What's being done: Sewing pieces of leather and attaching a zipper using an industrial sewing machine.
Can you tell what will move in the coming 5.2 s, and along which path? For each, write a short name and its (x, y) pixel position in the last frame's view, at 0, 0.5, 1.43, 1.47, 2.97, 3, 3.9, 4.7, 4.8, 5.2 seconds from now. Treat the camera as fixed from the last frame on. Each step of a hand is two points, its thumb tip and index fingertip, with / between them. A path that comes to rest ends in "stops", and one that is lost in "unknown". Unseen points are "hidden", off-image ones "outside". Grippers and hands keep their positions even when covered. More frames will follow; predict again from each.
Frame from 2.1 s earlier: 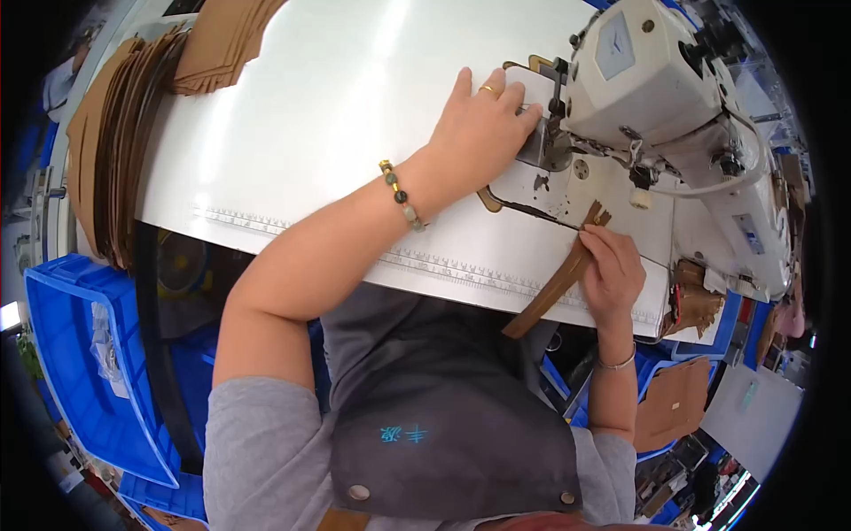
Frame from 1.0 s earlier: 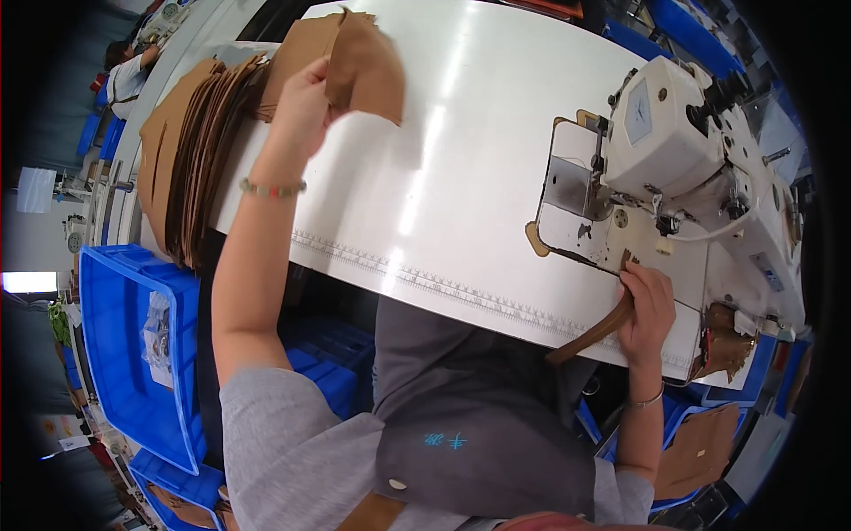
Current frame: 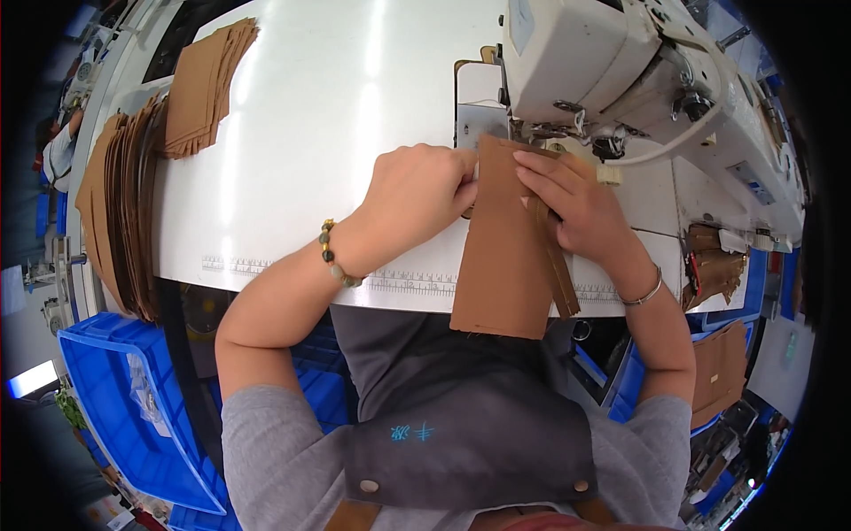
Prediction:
brown zipper with gold teeth: (551, 246) (550, 250) (562, 240) (563, 240) (515, 232) (517, 239) (523, 260) (516, 235) stops
small rectangular brown lining piece: (505, 242) (505, 249) (522, 242) (523, 243) (539, 229) (541, 227) (546, 264) (547, 248) stops
left hand: (467, 188)/(460, 183) (481, 198)/(498, 163) (502, 184)/(510, 146) (503, 182)/(511, 144) (505, 208)/(509, 149) (504, 214)/(509, 152) (500, 239)/(505, 163) (486, 241)/(501, 165) (488, 244)/(500, 163) (482, 240)/(500, 164)
right hand: (546, 200)/(516, 169) (547, 201)/(516, 175) (554, 182)/(526, 159) (555, 181)/(528, 158) (506, 332)/(505, 315) (509, 333)/(506, 315) (547, 244)/(534, 220) (531, 203)/(518, 172) stops

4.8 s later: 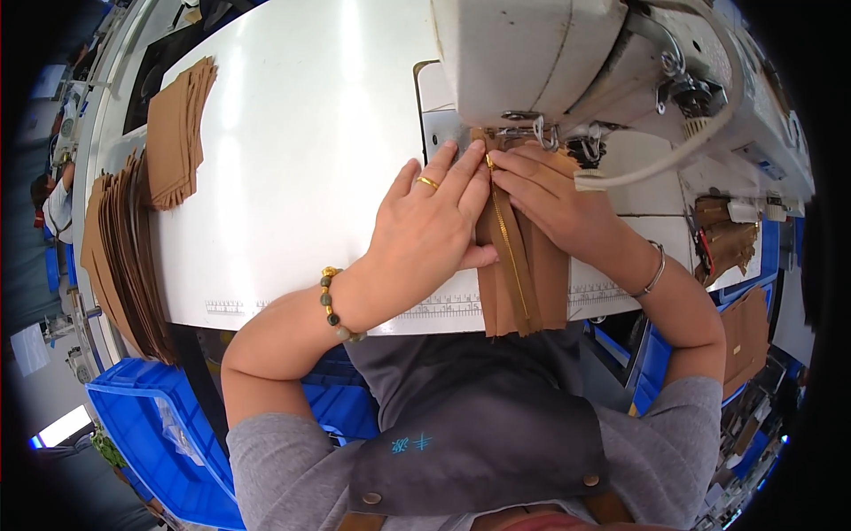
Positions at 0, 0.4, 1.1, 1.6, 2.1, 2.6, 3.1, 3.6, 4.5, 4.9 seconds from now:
brown zipper with gold teeth: (508, 239) (509, 239) (507, 239) (509, 244) (507, 238) (516, 236) (520, 234) (496, 217) stops
small rectangular brown lining piece: (541, 250) (540, 249) (540, 250) (541, 255) (541, 254) (547, 251) (548, 257) (536, 225) (540, 175) (524, 221)
left hand: (482, 251)/(481, 167) (474, 247)/(481, 168) (476, 252)/(480, 171) (475, 258)/(484, 178) (478, 249)/(484, 165) (486, 241)/(490, 162) (484, 236)/(497, 168) (478, 260)/(496, 225) (500, 308)/(506, 260) (494, 320)/(505, 287)
right hand: (522, 201)/(502, 173) (523, 202)/(505, 171) (520, 204)/(502, 178) (518, 221)/(504, 181) (528, 217)/(507, 174) (537, 209)/(511, 168) (532, 207)/(513, 168) (506, 323)/(504, 312) (509, 271)/(519, 237) (493, 250)/(489, 171)

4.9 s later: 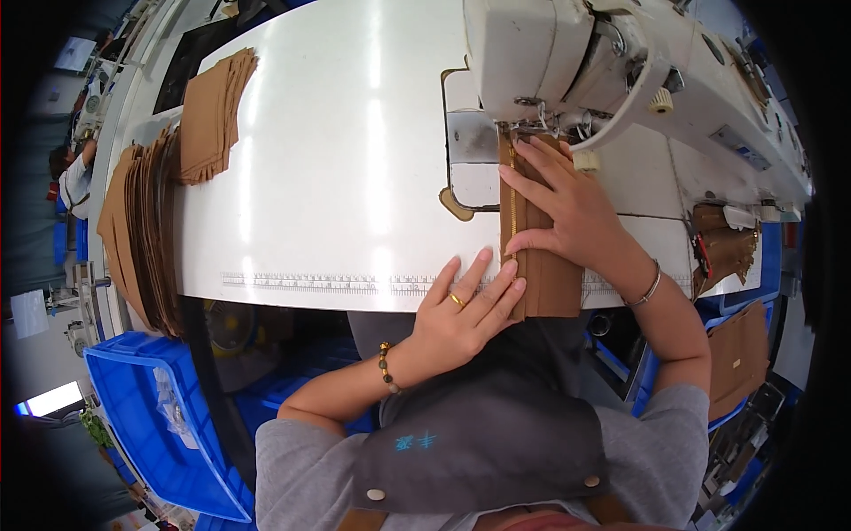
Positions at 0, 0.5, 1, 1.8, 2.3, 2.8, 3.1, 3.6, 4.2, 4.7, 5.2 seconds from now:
brown zipper with gold teeth: (513, 219) (524, 224) (528, 211) (532, 215) (525, 217) (523, 217) (523, 222) (521, 222) (518, 250) (514, 276) (518, 270)
small rectangular brown lining piece: (539, 219) (547, 221) (550, 213) (552, 218) (548, 217) (545, 215) (544, 217) (541, 218) (552, 283) (576, 298) hidden
large brown leather panel with zipper slot: (112, 226) (112, 226) (123, 229) (105, 200) (134, 217) (128, 217) (130, 216) (130, 217) (453, 257) (488, 291) (482, 278)
bunch of brown leather panels: (129, 224) (129, 224) (141, 227) (109, 200) (146, 215) (138, 219) stops
left hand: (505, 314)/(517, 279) (190, 223)/(178, 213) (155, 273)/(135, 257) (117, 277)/(109, 260) (166, 275)/(140, 264) (151, 261)/(145, 256) (153, 258)/(147, 251) (134, 249)/(132, 239) (480, 332)/(524, 272) (514, 232)/(517, 172) (505, 201)/(515, 156)
right hand: (509, 245)/(509, 171) (523, 255)/(519, 167) (534, 253)/(530, 164) (535, 251)/(534, 167) (528, 248)/(528, 164) (525, 245)/(523, 163) (523, 245)/(523, 163) (522, 248)/(522, 166) (517, 242)/(518, 173) (519, 236)/(520, 168) (542, 226)/(533, 187)

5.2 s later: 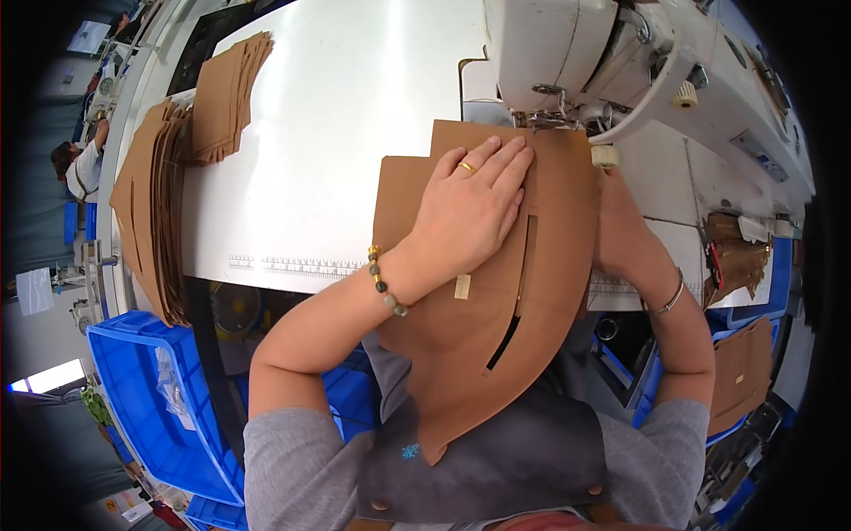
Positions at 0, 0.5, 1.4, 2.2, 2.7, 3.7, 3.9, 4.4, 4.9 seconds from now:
brown zipper with gold teeth: (524, 265) (526, 259) (530, 207) (528, 217) stops
large brown leather panel with zipper slot: (485, 272) (488, 273) (489, 222) (488, 226) (487, 225) stops
left hand: (513, 194)/(524, 149) (516, 195)/(526, 145) (504, 144)/(502, 105) (503, 192)/(519, 154) (502, 190)/(520, 148) (500, 176)/(517, 151) (509, 180)/(520, 150) (517, 190)/(516, 154) (515, 192)/(517, 155)
right hand: (550, 222)/(542, 182) (539, 226)/(536, 179) (540, 226)/(528, 172) (547, 226)/(528, 173) (541, 229)/(530, 175) (557, 221)/(541, 183) (598, 171)/(600, 157) (535, 206)/(533, 153) (530, 210)/(529, 157)

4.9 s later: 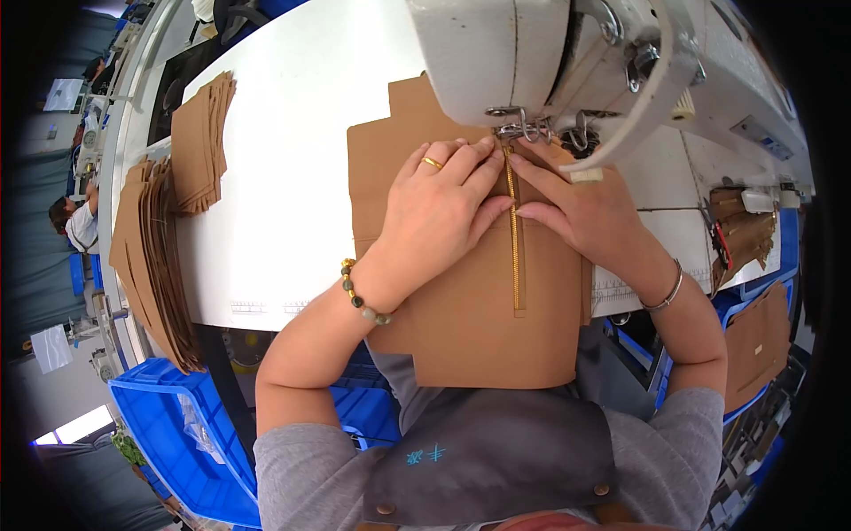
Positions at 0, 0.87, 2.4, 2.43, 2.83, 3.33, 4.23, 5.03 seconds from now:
brown zipper with gold teeth: (515, 228) (516, 222) (515, 220) (515, 221) (518, 217) (515, 211) (514, 194) (516, 196)
small rectangular brown lining piece: (586, 289) (588, 269) (589, 278) (589, 279) (591, 279) (588, 271) (568, 242) (567, 228)
large brown leather panel with zipper slot: (472, 236) (472, 232) (472, 231) (472, 232) (475, 229) (472, 224) (466, 187) (466, 206)
left hand: (502, 201)/(498, 163) (504, 196)/(500, 156) (498, 203)/(493, 161) (497, 203)/(493, 161) (500, 197)/(493, 156) (500, 186)/(495, 149) (462, 283)/(459, 264) (444, 275)/(463, 254)
right hand: (520, 218)/(512, 162) (551, 174)/(543, 138) (520, 206)/(514, 156) (520, 206)/(513, 156) (520, 201)/(514, 152) (521, 188)/(511, 147) (573, 288)/(586, 282) (527, 297)/(529, 284)

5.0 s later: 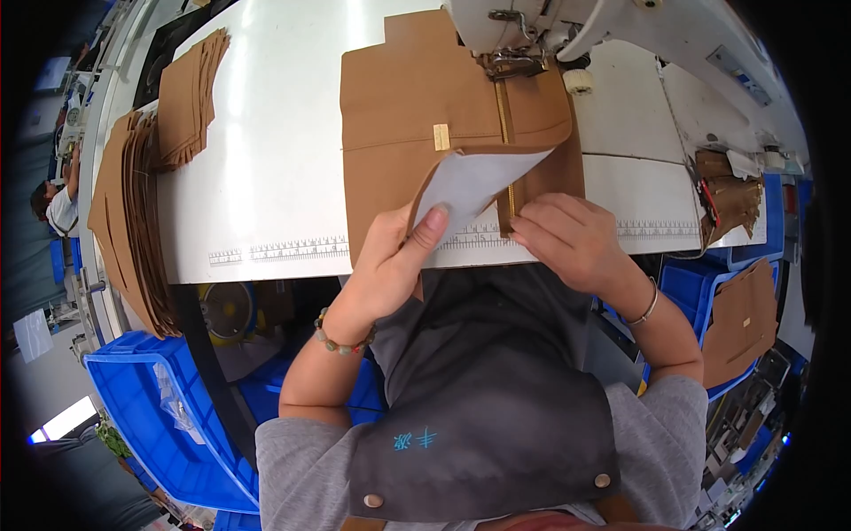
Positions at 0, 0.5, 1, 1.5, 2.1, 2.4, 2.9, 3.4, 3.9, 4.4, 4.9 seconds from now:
brown zipper with gold teeth: (507, 139) (507, 149) (507, 150) (507, 152) (505, 152) (503, 152) (504, 155) (504, 157) (503, 132) (498, 123) (495, 113)
small rectangular brown lining piece: (558, 170) (580, 167) (580, 173) (580, 177) (580, 174) (578, 177) (582, 232) (584, 234) hidden hidden hidden
large brown leather panel with zipper slot: (459, 139) (462, 146) (462, 148) (462, 149) (460, 148) (460, 149) (460, 152) (459, 152) (461, 123) (458, 113) (458, 108)
left hand: (437, 204)/(454, 192) (475, 275)/(508, 226) (481, 271)/(508, 229) (506, 301)/(510, 234) (489, 265)/(506, 234) (500, 232)/(501, 172) (500, 238)/(491, 153) (500, 238)/(496, 144) (499, 194)/(492, 104) (497, 179)/(483, 107) (497, 180)/(489, 111)
right hand: (519, 240)/(521, 224) (538, 276)/(532, 239) (541, 277)/(531, 245) (542, 279)/(535, 250) (525, 266)/(524, 231) (522, 268)/(520, 232) (521, 216)/(508, 129) (522, 219)/(513, 131) (520, 192)/(513, 121) (517, 191)/(511, 123) (518, 199)/(508, 129)

